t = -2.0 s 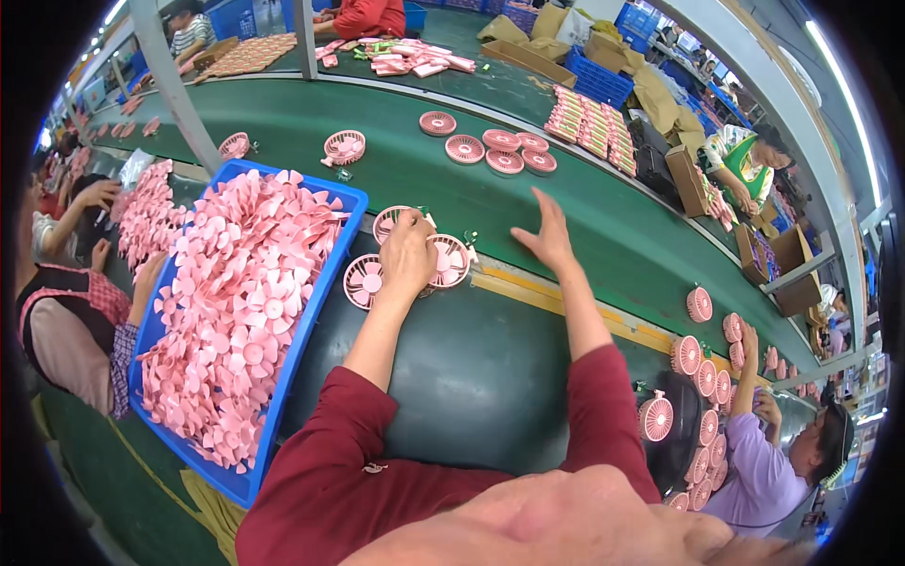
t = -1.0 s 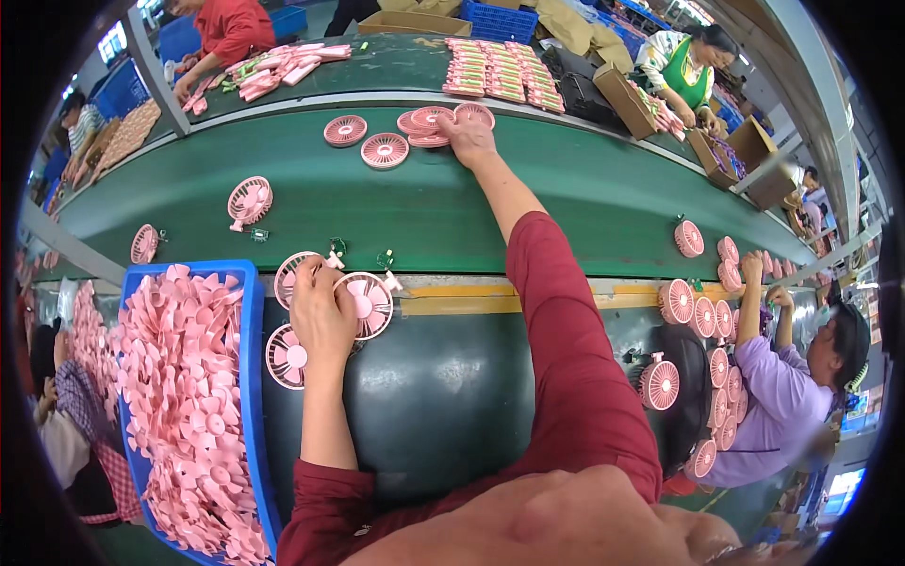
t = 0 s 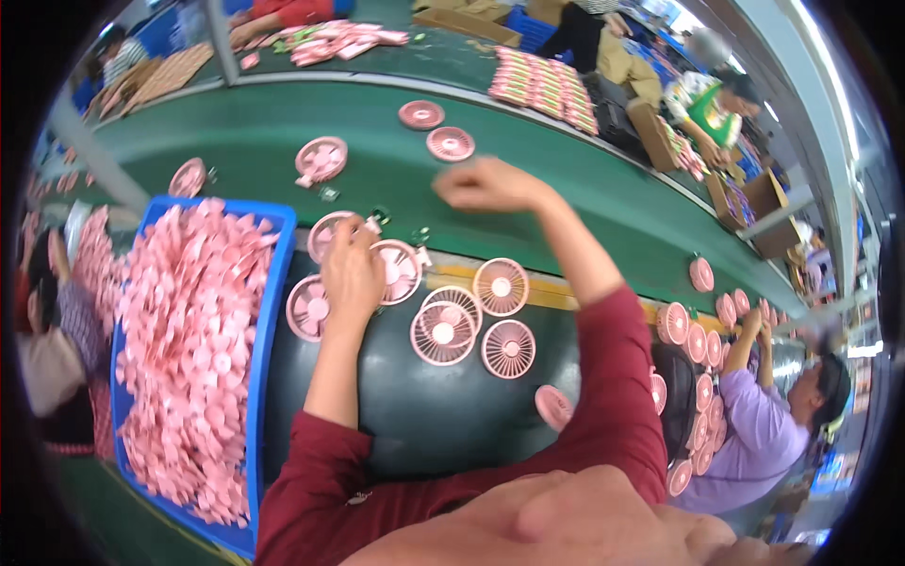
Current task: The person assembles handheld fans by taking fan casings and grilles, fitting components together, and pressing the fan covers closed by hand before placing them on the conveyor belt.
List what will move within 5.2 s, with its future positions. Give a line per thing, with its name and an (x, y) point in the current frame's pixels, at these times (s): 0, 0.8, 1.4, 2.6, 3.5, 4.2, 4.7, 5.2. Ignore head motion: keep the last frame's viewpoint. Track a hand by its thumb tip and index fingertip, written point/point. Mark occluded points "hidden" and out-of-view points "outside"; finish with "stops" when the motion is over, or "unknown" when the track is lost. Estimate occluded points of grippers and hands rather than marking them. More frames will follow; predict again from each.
pink fan casing with blades: (393, 272) (401, 281) (424, 238) (473, 297) (674, 310) stops
pink fan casing with blades: (321, 158) (321, 158) (321, 158) (321, 158) (450, 177) (463, 206) (527, 321) (547, 345)
round pink fan grille: (421, 115) (466, 242) (493, 269) (494, 305) (678, 307) stops
round pink fan grille: (450, 144) (460, 250) (521, 318) (521, 318) (521, 318) (553, 265) (513, 289) (527, 318)
left hand: (368, 250)/(371, 238) (372, 246)/(372, 239) (397, 243)/(398, 210) (417, 253)/(444, 232) (438, 179)/(454, 156) (427, 196)/(427, 177) (442, 234)/(475, 230) (436, 234)/(463, 227)
right hand: (451, 206)/(443, 192) (470, 263)/(480, 251) (486, 269)/(489, 252) (454, 321)/(466, 225) (512, 314)/(532, 270) (551, 257)/(537, 247) (491, 274)/(499, 235) (459, 315)/(490, 232)

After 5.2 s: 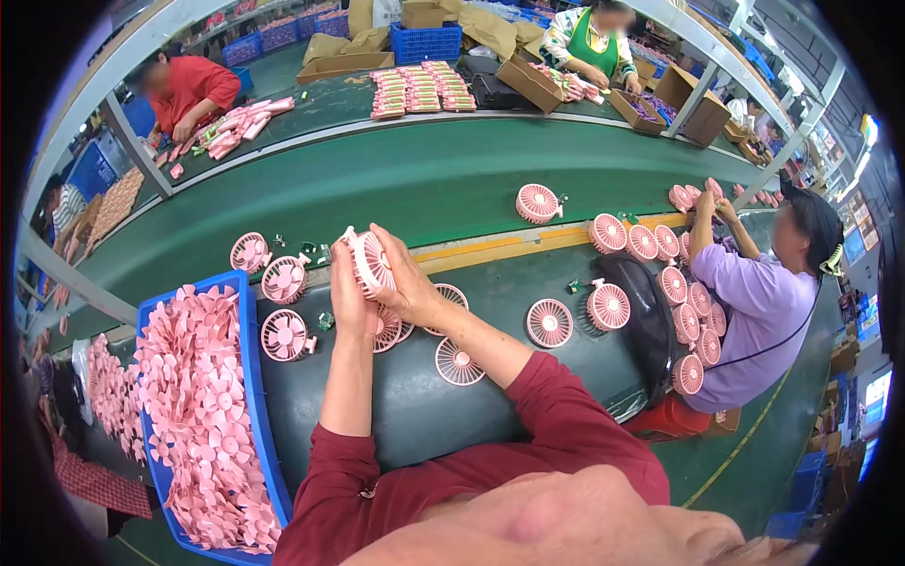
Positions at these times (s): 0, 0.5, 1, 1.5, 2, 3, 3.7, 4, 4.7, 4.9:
pink fan casing with blades: (361, 265) (371, 256) (577, 189) stops
pink fan casing with blades: (250, 252) (250, 252) (255, 262) (284, 237) (370, 251) (345, 264) (495, 224) stops
pink fan casing with blades: (284, 279) (284, 279) (284, 279) (284, 279) (284, 279) (284, 279) (295, 285) (306, 269) (364, 275) (357, 270)
round pink fan grille: (375, 263) (383, 245) (579, 185) stops
round pink fan grille: (379, 328) (379, 328) (379, 328) (370, 329) (392, 242) (358, 260) (496, 220) stops
round pink fan grille: (396, 320) (396, 320) (396, 320) (396, 320) (396, 320) (396, 320) (396, 320) (381, 320) (373, 274) (371, 271)
left hand: (335, 246)/(356, 233) (384, 256)/(362, 239) (276, 235)/(272, 210) (265, 226)/(256, 224) (342, 247)/(354, 236) (350, 266)/(333, 246) (292, 270)/(290, 255) (284, 258)/(282, 258) (332, 254)/(359, 240) (331, 260)/(343, 241)
right hand: (368, 295)/(375, 227) (396, 243)/(371, 242) (396, 281)/(388, 243) (378, 345)/(359, 323) (387, 240)/(388, 221) (365, 272)/(358, 235) (385, 337)/(363, 293) (384, 340)/(364, 311) (368, 282)/(362, 239) (355, 302)/(362, 237)

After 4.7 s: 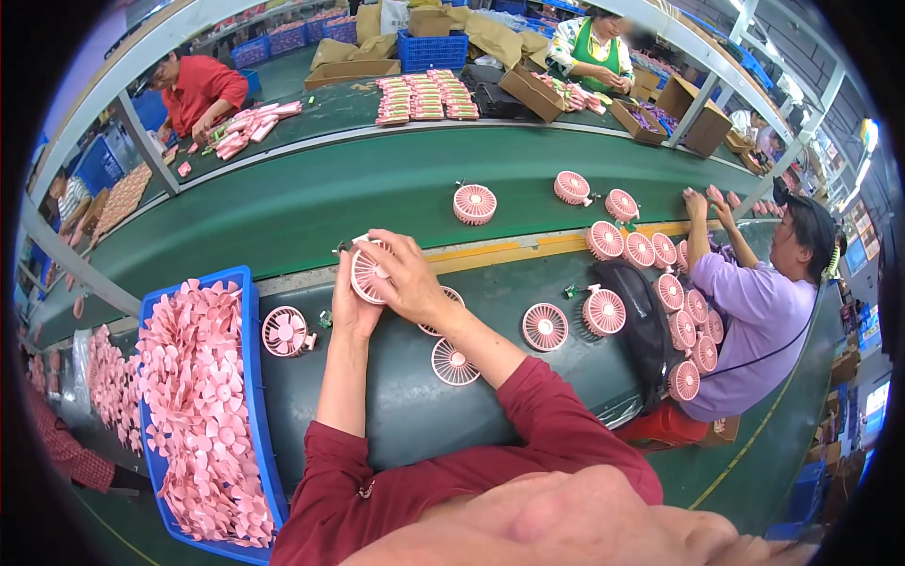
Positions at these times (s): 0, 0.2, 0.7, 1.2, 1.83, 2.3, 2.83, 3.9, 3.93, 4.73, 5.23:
pink fan casing with blades: (366, 272) (360, 266) (356, 268) (443, 231) stops
pink fan casing with blades: (284, 331) (284, 331) (284, 331) (289, 332) (341, 290) (362, 295) (359, 279) (466, 253) stops
round pink fan grille: (375, 270) (373, 267) (369, 270) (442, 227) stops
round pink fan grille: (441, 310) (441, 310) (441, 310) (435, 312) (377, 264) (373, 285) (370, 264) (468, 248) stops
round pink fan grille: (455, 359) (455, 359) (455, 359) (455, 359) (455, 359) (455, 359) (455, 359) (455, 359) (455, 359) (535, 291) (467, 297)
left hand: (337, 253)/(363, 240) (335, 258)/(347, 240) (355, 264)/(334, 241) (287, 323)/(291, 308) (326, 280)/(326, 271) (347, 260)/(371, 256) (373, 276)/(350, 260) (356, 272)/(344, 268) (355, 272)/(344, 269) (356, 271)/(347, 267) (357, 278)/(351, 273)
right hand: (370, 281)/(366, 238) (357, 299)/(366, 236) (367, 253)/(362, 237) (431, 314)/(425, 269) (387, 267)/(392, 256) (363, 305)/(361, 271) (372, 271)/(362, 247) (455, 370)/(429, 330) (458, 379)/(432, 340) (523, 309)/(527, 278) (514, 310)/(517, 277)

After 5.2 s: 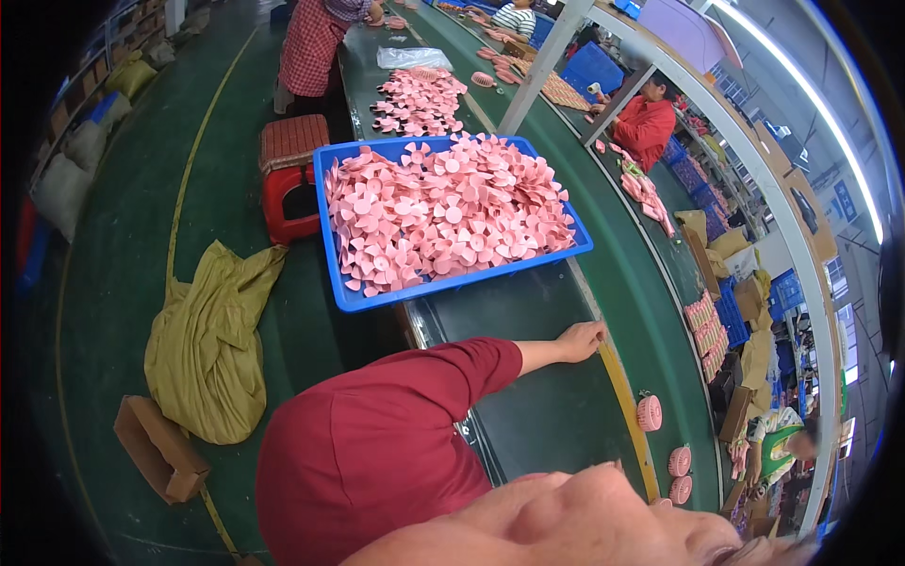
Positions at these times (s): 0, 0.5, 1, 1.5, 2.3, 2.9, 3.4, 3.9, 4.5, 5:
round pink fan grille: (604, 428) (596, 362) (598, 372) (590, 373) (583, 377) stops
round pink fan grille: hidden (574, 374) (562, 364) (563, 348) (562, 344) (563, 345) (563, 344) hidden hidden (563, 345)
left hand: (594, 339)/(597, 334) (577, 371)/(575, 350) (567, 359)/(571, 340) (566, 344)/(569, 338) (570, 342)/(571, 330) stops
right hand: (591, 469)/(618, 461) (594, 359)/(597, 347) (584, 368)/(601, 355) (576, 373)/(597, 357) (569, 375)/(592, 358) (563, 375)/(588, 358) stops

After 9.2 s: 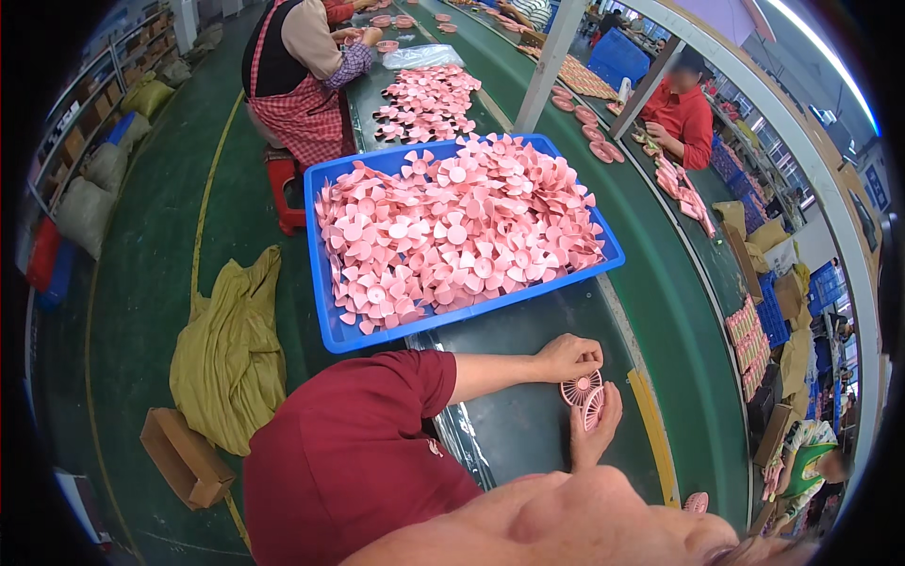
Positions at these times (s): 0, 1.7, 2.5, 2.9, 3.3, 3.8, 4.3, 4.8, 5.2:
round pink fan grille: (593, 408) (592, 408) (591, 408) (590, 408) (587, 404) (578, 399) (612, 402) (602, 406) (604, 408)
right hand: (572, 410)/(606, 386) (572, 410)/(605, 386) (571, 410)/(605, 385) (574, 411)/(604, 385) (567, 407)/(600, 383) (556, 403)/(594, 380) (590, 399)/(627, 388) (583, 405)/(615, 393) (585, 407)/(618, 392)

